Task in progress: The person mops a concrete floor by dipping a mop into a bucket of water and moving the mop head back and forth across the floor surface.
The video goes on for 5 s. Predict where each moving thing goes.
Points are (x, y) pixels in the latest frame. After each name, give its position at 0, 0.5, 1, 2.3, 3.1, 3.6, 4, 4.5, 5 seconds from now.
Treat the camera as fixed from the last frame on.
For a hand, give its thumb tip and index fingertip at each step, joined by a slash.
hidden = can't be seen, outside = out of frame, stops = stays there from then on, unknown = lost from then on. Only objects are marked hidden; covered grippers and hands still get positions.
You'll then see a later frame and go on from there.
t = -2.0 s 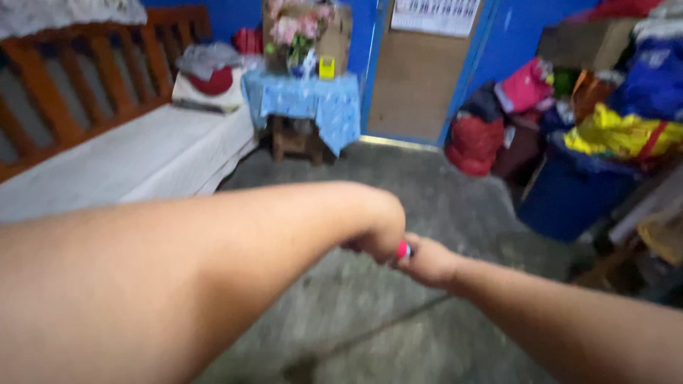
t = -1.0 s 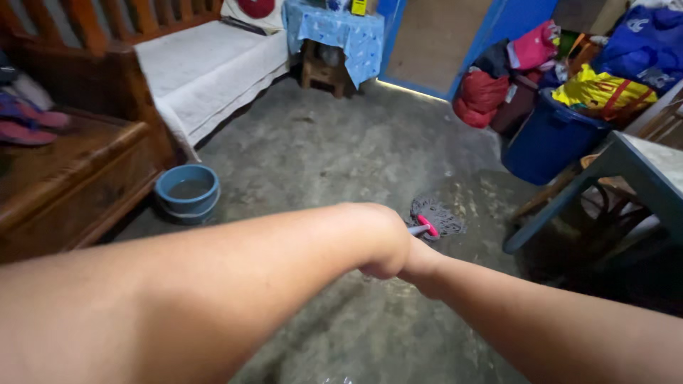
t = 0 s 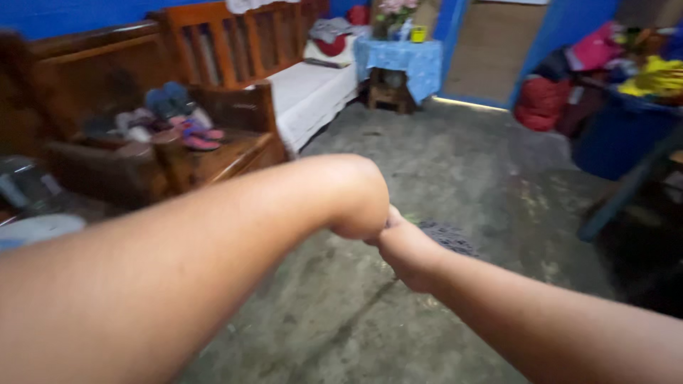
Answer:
mop with grey pole and pink grip: (435, 234) (475, 171) (488, 167) (519, 141) (492, 153) (383, 155) (396, 119) (402, 139) (402, 90)
left hand: (357, 230)/(368, 227) (472, 179)/(471, 181) (492, 182)/(482, 182) (490, 139)/(480, 144) (473, 156)/(470, 160) (370, 130)/(347, 150) (383, 172)/(365, 156) (413, 125)/(413, 134) (410, 29)/(402, 38)
right hand: (359, 225)/(357, 203) (458, 221)/(456, 197) (523, 206)/(513, 200) (528, 166)/(517, 179) (483, 145)/(465, 154) (374, 161)/(376, 161) (393, 105)/(388, 120) (458, 134)/(452, 145) (402, 129)/(405, 122)

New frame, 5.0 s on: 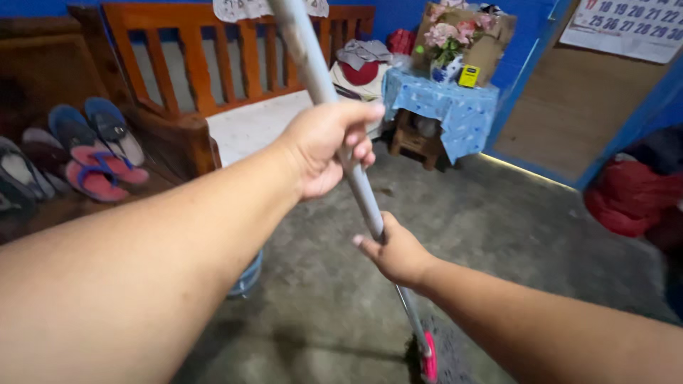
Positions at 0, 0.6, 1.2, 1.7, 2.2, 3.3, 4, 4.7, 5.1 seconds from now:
mop with grey pole and pink grip: (363, 194) (270, 179) (172, 142) (174, 142) (203, 146) (233, 118) (336, 116) (352, 118) (304, 140)
left hand: (378, 108)/(358, 123) (309, 225)/(310, 226) (200, 12)/(194, 29) (180, 71)/(178, 85) (225, 154)/(222, 160) (261, 19)/(252, 31) (398, 5)/(392, 18) outside (275, 38)/(263, 51)
right hand: (361, 244)/(375, 227) (243, 127)/(257, 137) (260, 83)/(264, 88) (264, 136)/(269, 137) (285, 165)/(291, 169) (268, 143)/(241, 183) outside/(339, 23) (357, 106)/(343, 118) (321, 143)/(309, 157)

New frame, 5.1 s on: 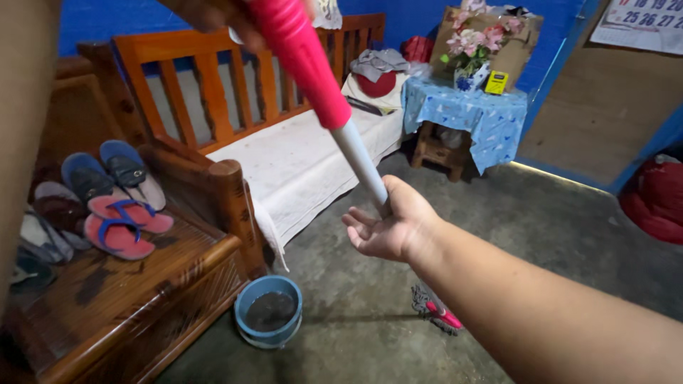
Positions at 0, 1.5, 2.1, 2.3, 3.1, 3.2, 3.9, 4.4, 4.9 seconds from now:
mop with grey pole and pink grip: (371, 183) (539, 266) (532, 338) (544, 338) (555, 328) (548, 327) outside outside outside
left hand: (354, 67)/(334, 84) (495, 275)/(482, 266) (554, 361)/(522, 327) (566, 340)/(500, 319) (501, 342)/(487, 343) (490, 339)/(479, 332) outside outside outside
right hand: (381, 180)/(363, 194) (595, 324)/(576, 333) (475, 366)/(485, 282) (488, 373)/(510, 282) outside/(643, 357) outside/(628, 356) outside outside outside/(495, 371)

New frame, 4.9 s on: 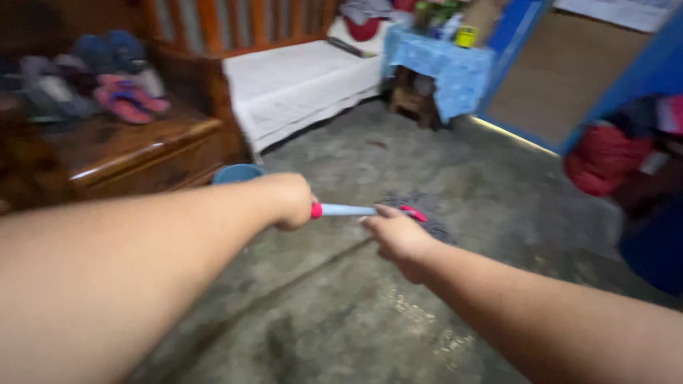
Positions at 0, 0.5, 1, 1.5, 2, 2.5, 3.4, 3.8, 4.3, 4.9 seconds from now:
mop with grey pole and pink grip: (354, 211) (228, 209) (190, 213) (279, 230) (406, 222) (515, 209) (623, 186) (603, 159) (550, 142) (653, 165)
left hand: (289, 220)/(303, 218) (157, 199)/(182, 183) (50, 260)/(17, 197) (211, 255)/(206, 214) (378, 222)/(380, 202) (496, 201)/(505, 198) (595, 172)/(596, 172) (569, 141)/(557, 143) (550, 123)/(538, 123) (603, 173)/(593, 172)
right hand: (362, 222)/(369, 208) (235, 234)/(214, 201) (210, 234)/(224, 212) (281, 243)/(298, 230) (394, 236)/(403, 230) (489, 225)/(493, 208) (589, 225)/(615, 224) (621, 174)/(586, 204) (535, 138)/(523, 146) (636, 138)/(593, 148)

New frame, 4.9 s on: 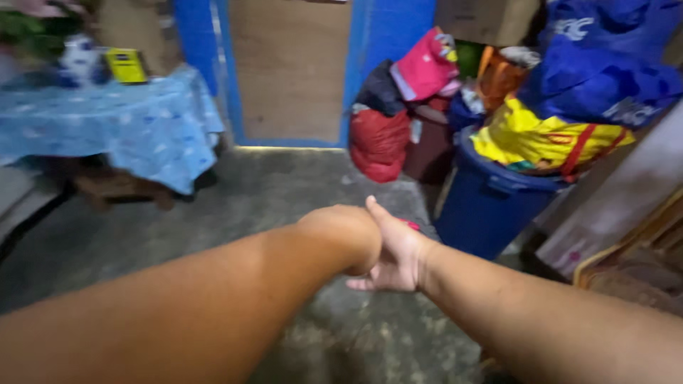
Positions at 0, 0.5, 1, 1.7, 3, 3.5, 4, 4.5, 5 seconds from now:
mop with grey pole and pink grip: (410, 225) (404, 183) (399, 180) (384, 232) (406, 189) (393, 200) (304, 254) (277, 262) (352, 212)
left hand: (362, 271)/(352, 262) (366, 183)/(362, 187) (364, 185)/(358, 188) (323, 268)/(320, 277) (383, 211)/(385, 205) (366, 235)/(368, 224) (288, 269)/(258, 282) (260, 280)/(237, 293) (319, 235)/(313, 247)
right hand: (372, 196)/(332, 228) (411, 185)/(396, 217) (429, 201)/(418, 231) (338, 239)/(321, 263) (420, 207)/(404, 229) (409, 213)/(397, 236) (301, 232)/(285, 258) (246, 244)/(238, 265) (363, 208)/(351, 249)

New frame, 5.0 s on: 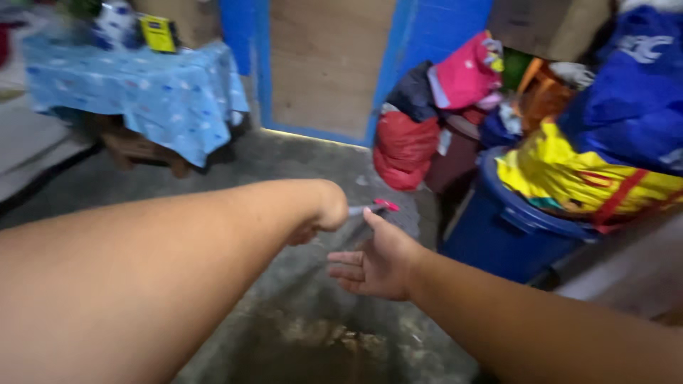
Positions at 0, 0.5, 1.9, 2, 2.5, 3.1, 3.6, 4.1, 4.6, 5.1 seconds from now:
mop with grey pole and pink grip: (359, 210) (354, 220) (394, 205) (393, 196) (347, 197) (331, 212) (363, 152) (360, 130) (335, 142) (343, 166)
left hand: (318, 229)/(311, 239) (310, 233)/(304, 246) (383, 206)/(386, 204) (382, 193)/(388, 192) (331, 184)/(326, 181) (348, 195)/(343, 191) (365, 162)/(363, 160) (363, 147)/(363, 143) (323, 147)/(323, 148) (347, 154)/(347, 151)
right hand: (368, 209)/(350, 249) (388, 236)/(379, 268) (415, 197)/(382, 232) (439, 201)/(418, 235) (371, 197)/(360, 239) (305, 190)/(283, 199) (370, 147)/(359, 173) (407, 140)/(392, 170) (361, 151)/(345, 176) (329, 155)/(308, 162)

